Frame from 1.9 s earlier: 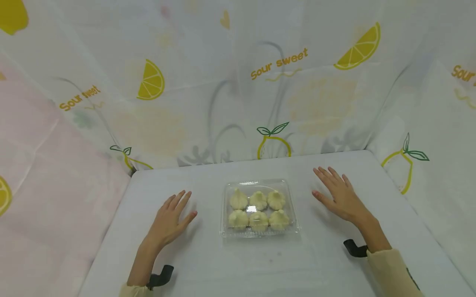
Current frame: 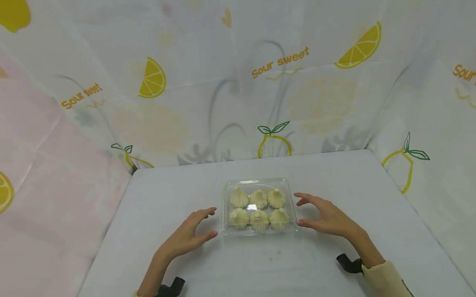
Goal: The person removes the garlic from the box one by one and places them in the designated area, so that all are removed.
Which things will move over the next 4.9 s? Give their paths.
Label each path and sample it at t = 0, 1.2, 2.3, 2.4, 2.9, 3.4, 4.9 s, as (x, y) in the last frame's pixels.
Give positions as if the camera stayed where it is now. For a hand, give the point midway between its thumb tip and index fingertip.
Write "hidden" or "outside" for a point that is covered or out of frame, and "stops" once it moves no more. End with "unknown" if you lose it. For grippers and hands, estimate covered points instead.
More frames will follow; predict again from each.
left hand: (210, 222) (215, 226) (217, 228) (217, 228) (216, 227) (216, 229) (218, 233)

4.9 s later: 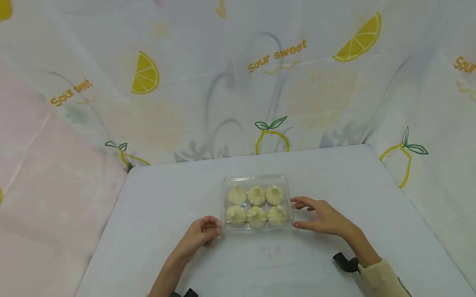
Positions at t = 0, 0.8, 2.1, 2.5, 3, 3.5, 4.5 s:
clear plastic clamshell box: (257, 204) (257, 205) (256, 203) (256, 200) (255, 197) (255, 193) (255, 191)
left hand: (215, 231) (214, 224) (208, 193) (207, 181) (208, 174) stops

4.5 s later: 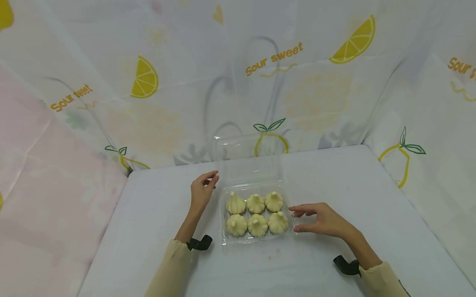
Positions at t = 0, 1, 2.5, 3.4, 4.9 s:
left hand: (211, 175) (212, 179) (211, 187) (211, 208) (215, 227)

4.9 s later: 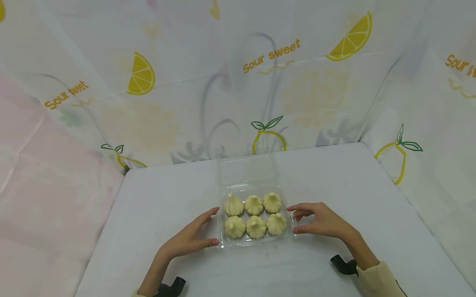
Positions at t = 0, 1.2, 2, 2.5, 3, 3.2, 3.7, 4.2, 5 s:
white garlic bulb: (276, 224) (276, 224) (276, 224) (276, 223) (277, 216) (280, 210) (290, 196) (297, 188) (299, 188)
right hand: (285, 222) (277, 214) (272, 220) (274, 218) (278, 210) (283, 205) (295, 192) (301, 183) (301, 183)

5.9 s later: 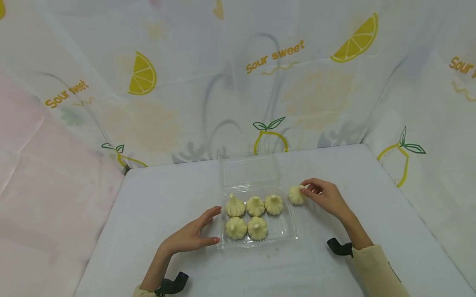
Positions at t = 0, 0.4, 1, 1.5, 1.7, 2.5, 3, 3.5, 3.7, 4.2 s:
right hand: (296, 189) (296, 190) (294, 188) (282, 199) (277, 203) (266, 214) (258, 221) (254, 225) stops

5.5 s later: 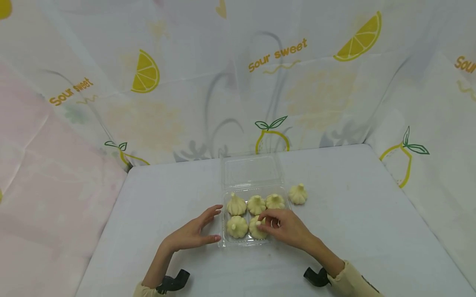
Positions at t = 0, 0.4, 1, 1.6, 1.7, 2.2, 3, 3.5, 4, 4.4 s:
white garlic bulb: (259, 227) (261, 226) (266, 219) (277, 207) (279, 205) (293, 196) (307, 188) (312, 186) (315, 186) (317, 188)
right hand: (253, 227) (255, 222) (262, 214) (276, 202) (280, 199) (293, 190) (311, 182) (316, 179) stops

